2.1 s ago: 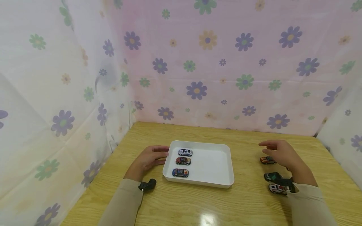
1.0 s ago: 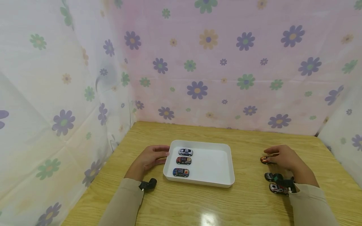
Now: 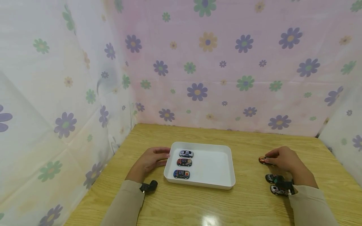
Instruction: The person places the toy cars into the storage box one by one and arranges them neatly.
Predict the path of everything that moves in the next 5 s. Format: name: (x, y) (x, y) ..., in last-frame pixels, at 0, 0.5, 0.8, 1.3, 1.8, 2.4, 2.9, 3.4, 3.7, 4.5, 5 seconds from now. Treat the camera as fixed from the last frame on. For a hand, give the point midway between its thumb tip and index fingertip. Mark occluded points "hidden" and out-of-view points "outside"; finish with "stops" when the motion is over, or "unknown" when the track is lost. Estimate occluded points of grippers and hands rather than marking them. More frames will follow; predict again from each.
orange and red toy car: (266, 161) (264, 160) (263, 159) (259, 159) (255, 158) (250, 153) (242, 150) (228, 148) (222, 149) (212, 153) (206, 154)
right hand: (262, 158) (259, 158) (257, 158) (254, 158) (250, 157) (246, 153) (238, 150) (225, 148) (219, 149) (208, 152) (203, 154)

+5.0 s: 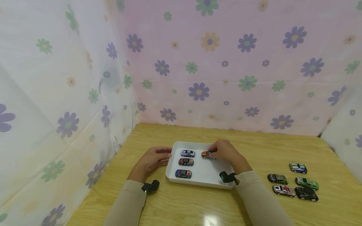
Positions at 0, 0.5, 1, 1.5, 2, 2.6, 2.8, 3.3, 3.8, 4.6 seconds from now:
right hand: (205, 154) (203, 155) (203, 155) (206, 153) (216, 152) (239, 154) (245, 155) (258, 163) (271, 169) (275, 176)

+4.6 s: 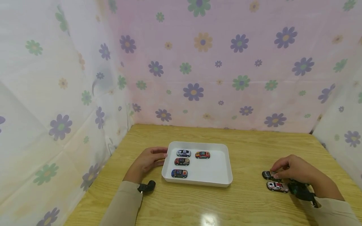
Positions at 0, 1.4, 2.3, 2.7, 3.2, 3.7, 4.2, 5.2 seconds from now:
black and green toy car: (271, 175) (270, 175) (261, 168) (256, 164) (245, 159) (233, 154) (223, 151) (208, 155)
right hand: (268, 173) (267, 174) (258, 169) (253, 164) (243, 159) (231, 155) (221, 152) (206, 156)

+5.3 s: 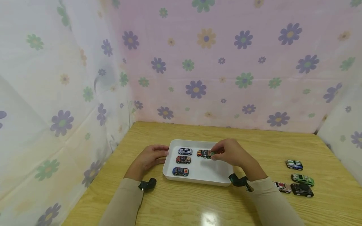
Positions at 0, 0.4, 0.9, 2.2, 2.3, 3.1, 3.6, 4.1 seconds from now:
black and green toy car: (209, 155) (208, 158) (206, 162) stops
right hand: (207, 156) (205, 159) (203, 162) (203, 162) (203, 162) (211, 156) (225, 157) (238, 159)

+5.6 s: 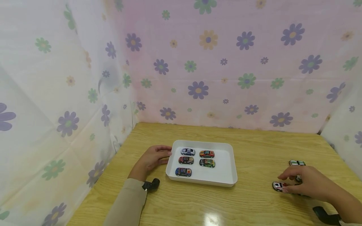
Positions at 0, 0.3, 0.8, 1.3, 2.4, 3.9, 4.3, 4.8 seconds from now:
white and red toy car: (282, 187) (282, 187) (282, 187) (282, 185) (269, 173) (241, 160) (231, 156) (217, 159)
right hand: (276, 184) (277, 186) (277, 187) (278, 186) (266, 174) (237, 161) (228, 157) (213, 159)

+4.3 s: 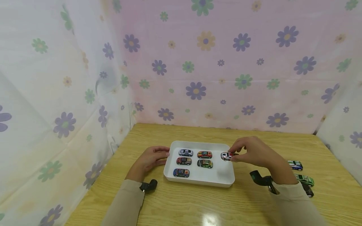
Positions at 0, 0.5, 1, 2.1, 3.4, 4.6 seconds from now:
white and red toy car: (228, 156) (215, 159) (205, 165) (204, 174) stops
right hand: (225, 157) (211, 160) (203, 166) (200, 174) (201, 174) (232, 166)

